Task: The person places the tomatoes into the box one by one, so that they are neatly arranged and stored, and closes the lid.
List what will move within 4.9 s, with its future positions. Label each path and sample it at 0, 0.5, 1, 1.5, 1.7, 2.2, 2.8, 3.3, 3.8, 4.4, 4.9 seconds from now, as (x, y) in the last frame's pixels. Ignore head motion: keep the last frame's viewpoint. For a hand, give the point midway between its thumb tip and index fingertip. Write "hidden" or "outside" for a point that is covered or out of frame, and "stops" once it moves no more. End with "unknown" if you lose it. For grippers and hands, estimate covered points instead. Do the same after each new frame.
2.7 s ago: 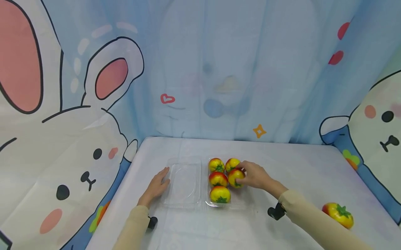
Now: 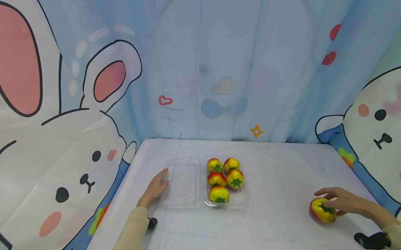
yellow-red tomato: (323, 210) (296, 195) (260, 179) (246, 181) (243, 183) (239, 190) stops
right hand: (323, 197) (300, 185) (266, 171) (253, 174) (251, 175) (248, 184) (249, 189) (249, 190) (249, 183) (259, 181) (259, 183)

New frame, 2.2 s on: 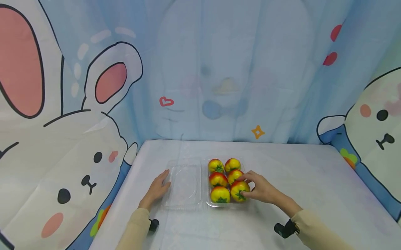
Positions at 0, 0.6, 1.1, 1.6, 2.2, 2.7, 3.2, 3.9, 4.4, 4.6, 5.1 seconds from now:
clear plastic box with hinged lid: (205, 184) (205, 184) (205, 184) (205, 184) (204, 183) (204, 182) (205, 180) (212, 179) (220, 179) (222, 178) (228, 177)
left hand: (182, 174) (182, 174) (181, 174) (180, 170) (178, 165) (177, 161) (180, 152) (199, 143) (216, 141) (222, 141) (239, 140)
right hand: (249, 185) (250, 190) (250, 191) (251, 184) (261, 182) (260, 184) (259, 184) (259, 184) (263, 183) (266, 183) (270, 186)

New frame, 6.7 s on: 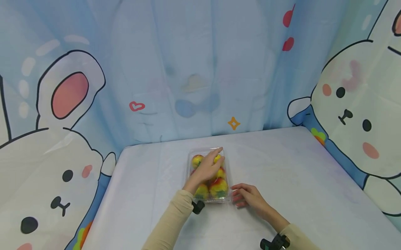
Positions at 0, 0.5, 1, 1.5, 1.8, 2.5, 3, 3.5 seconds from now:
right hand: (244, 187) (241, 191) (239, 198) (240, 197) (240, 197) (244, 173) (236, 148) unknown

